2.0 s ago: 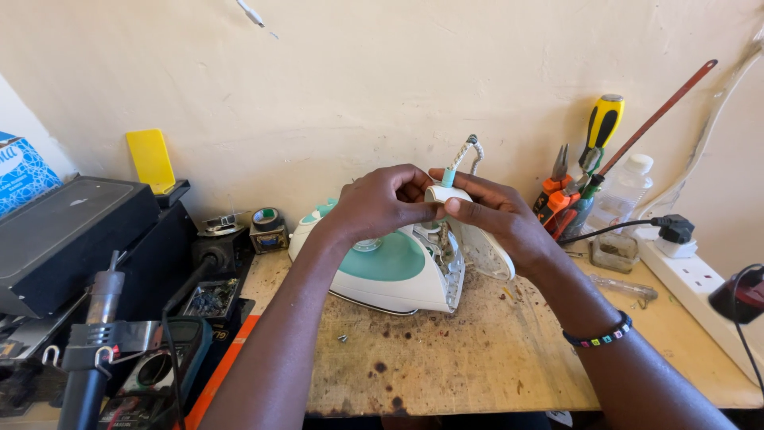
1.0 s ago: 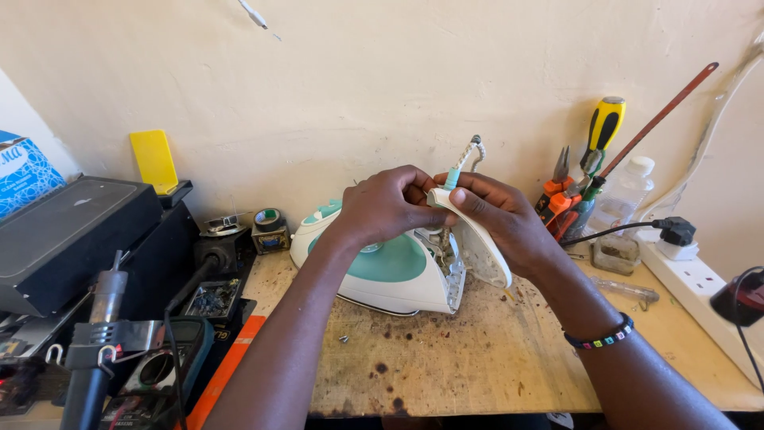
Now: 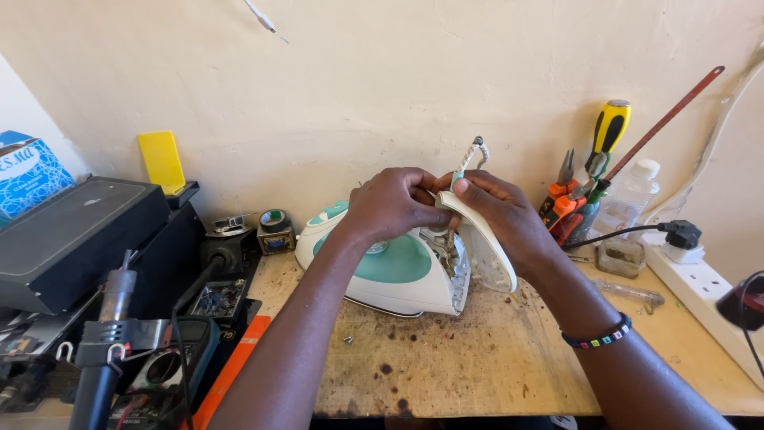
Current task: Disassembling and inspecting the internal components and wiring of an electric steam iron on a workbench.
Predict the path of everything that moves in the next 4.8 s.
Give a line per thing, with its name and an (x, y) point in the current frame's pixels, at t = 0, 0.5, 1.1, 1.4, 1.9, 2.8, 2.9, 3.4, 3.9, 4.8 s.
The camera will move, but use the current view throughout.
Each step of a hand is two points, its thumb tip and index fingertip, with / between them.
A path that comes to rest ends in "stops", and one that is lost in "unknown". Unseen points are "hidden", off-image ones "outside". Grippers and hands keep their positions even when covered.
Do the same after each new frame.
white plastic rear cover of the iron: (486, 245) (477, 242) (464, 213) (462, 211) (462, 213) (448, 225) (450, 227) (465, 239) (459, 246) (499, 248)
braided power cord with teal sleeve: (458, 177) (449, 173) (448, 176) (450, 177) (451, 179) (447, 178) (449, 178) (441, 182) (437, 187) (478, 182)
left hand: (459, 222)/(445, 193) (452, 207)/(439, 186) (450, 211)/(442, 191) (448, 211)/(441, 189) (437, 214)/(447, 194) (458, 192)/(451, 192) (458, 194)/(451, 193) (450, 199)/(445, 194) (440, 204)/(439, 199) (440, 174)/(444, 185)
right hand: (455, 186)/(438, 186) (448, 199)/(444, 168) (454, 228)/(448, 181) (451, 227)/(448, 186) (450, 229)/(447, 190) (449, 237)/(450, 195) (445, 240)/(445, 193) (453, 258)/(449, 205) (430, 280)/(438, 215) (478, 231)/(455, 197)

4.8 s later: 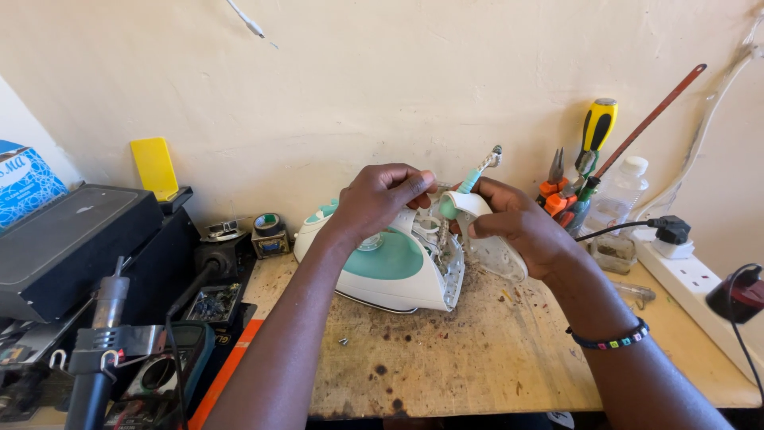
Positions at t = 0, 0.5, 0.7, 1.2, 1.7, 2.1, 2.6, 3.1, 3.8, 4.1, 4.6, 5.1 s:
white plastic rear cover of the iron: (492, 247) (491, 246) (497, 242) (489, 246) (490, 248) (492, 257) (492, 258) (489, 259) (473, 237) (471, 236) (476, 237) (481, 261)
braided power cord with teal sleeve: (469, 183) (472, 181) (469, 183) (473, 182) (473, 184) (463, 199) (463, 199) (450, 205) (445, 223) stops
left hand: (431, 175)/(436, 187) (426, 174)/(433, 191) (425, 186)/(426, 198) (402, 198)/(407, 210) (402, 198)/(409, 207) (397, 198)/(408, 216) (398, 200)/(409, 217) (397, 199)/(408, 215) (396, 198)/(404, 216) (397, 200)/(406, 217) (425, 238)/(437, 227) (433, 231)/(431, 224)
right hand: (470, 231)/(447, 198) (477, 222)/(451, 189) (474, 214)/(456, 183) (461, 204)/(451, 179) (461, 205)/(453, 181) (453, 220)/(441, 194) (453, 221)/(442, 198) (444, 235)/(429, 211) (443, 242)/(420, 219) (443, 240)/(420, 217) (447, 245)/(442, 212) (447, 242)/(431, 211)

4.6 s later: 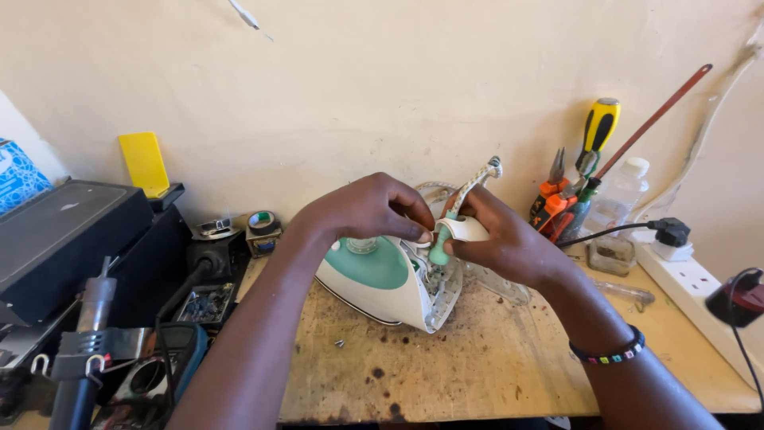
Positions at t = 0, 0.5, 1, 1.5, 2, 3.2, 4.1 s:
white plastic rear cover of the iron: (480, 239) (487, 266) (483, 269) (479, 264) (512, 256) (507, 240) (548, 227)
braided power cord with teal sleeve: (450, 219) (452, 223) (450, 223) (446, 238) (457, 228) (469, 222) (469, 222)
left hand: (428, 239)/(441, 228) (436, 232)/(434, 224) stops
right hand: (450, 247)/(445, 213) (451, 244)/(435, 211) (452, 244)/(437, 211) (455, 223)/(445, 203) (464, 207)/(486, 198) (494, 199)/(494, 198) (543, 203)/(553, 177)

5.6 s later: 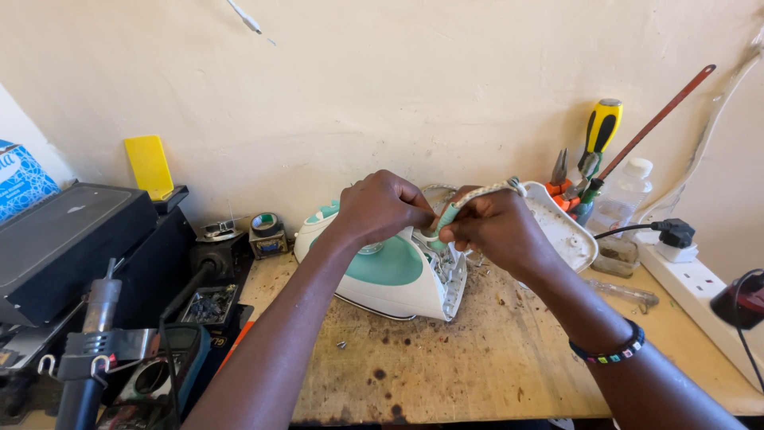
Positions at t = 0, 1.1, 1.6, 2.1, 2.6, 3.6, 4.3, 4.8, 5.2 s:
braided power cord with teal sleeve: (448, 215) (433, 210) (429, 209) (430, 209) stops
left hand: (436, 218)/(434, 219) (425, 211)/(432, 205) (414, 211)/(430, 205) (415, 210)/(428, 207) (420, 207)/(433, 205) (417, 204)/(429, 199) (423, 202)/(432, 202) (414, 211)/(424, 225) (431, 255)/(428, 225)
right hand: (441, 232)/(442, 223) (426, 227)/(435, 221) (424, 224)/(430, 216) (419, 223)/(426, 213) (420, 225)/(426, 216) (428, 224)/(427, 204) (429, 219)/(424, 208) (430, 213)/(434, 211) (438, 218)/(441, 213)

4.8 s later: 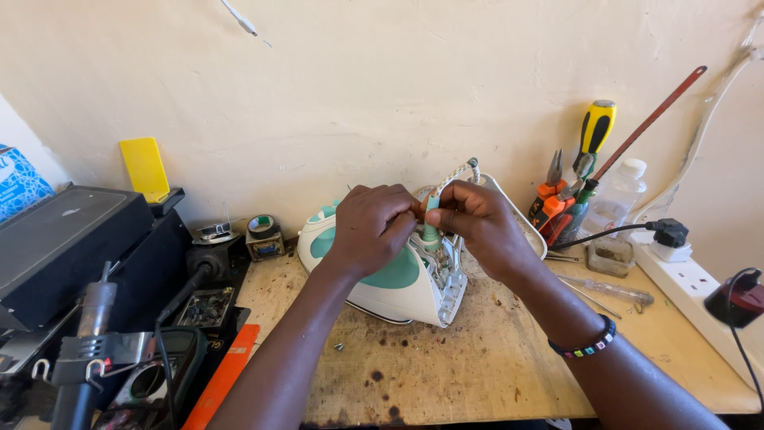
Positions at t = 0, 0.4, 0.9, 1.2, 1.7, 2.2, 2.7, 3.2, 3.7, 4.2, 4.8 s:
braided power cord with teal sleeve: (432, 208) (429, 210) (431, 212) (428, 215) (430, 217) (428, 209) (430, 209) (440, 203) (445, 202) stops
left hand: (409, 213)/(419, 226) (426, 256)/(423, 227) (428, 255)/(427, 225) (423, 253)/(427, 224) (418, 252)/(423, 225) (420, 249)/(423, 224) (430, 223)/(436, 216) (441, 217)/(437, 208) (447, 217)/(442, 211) stops
right hand: (425, 214)/(428, 212) (433, 219)/(436, 214) (436, 219)/(433, 214) (441, 250)/(429, 218) (429, 255)/(428, 233) (421, 210)/(441, 234) (424, 218)/(441, 231) (439, 206)/(450, 221) (438, 203)/(451, 224) (439, 202)/(453, 227) (442, 205)/(459, 233)

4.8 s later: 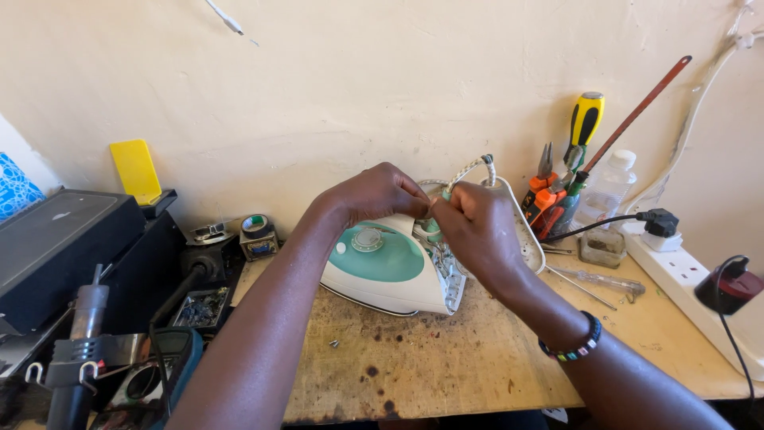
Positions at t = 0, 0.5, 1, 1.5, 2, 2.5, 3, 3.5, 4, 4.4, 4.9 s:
braided power cord with teal sleeve: (443, 198) (442, 199) (447, 203) (448, 203) (462, 197) (461, 191) (448, 185) (436, 190) (433, 191) (435, 187) (433, 196)
left hand: (443, 215)/(439, 208) (443, 216)/(437, 210) (436, 221)/(432, 217) (441, 220)/(439, 215) (437, 222)/(441, 215) (439, 219)/(441, 211) (440, 217)/(440, 208) (430, 221)/(436, 209) (444, 228)/(441, 211) (439, 217)/(444, 204) (431, 225)/(440, 211)
right hand: (437, 201)/(454, 228) (435, 207)/(448, 220) (447, 203)/(448, 216) (446, 202)/(448, 212) (457, 204)/(451, 197) (448, 212)/(440, 181) (441, 200)/(431, 167) (431, 205)/(425, 184) (439, 206)/(432, 195) (455, 231)/(437, 186) (446, 235)/(432, 202)

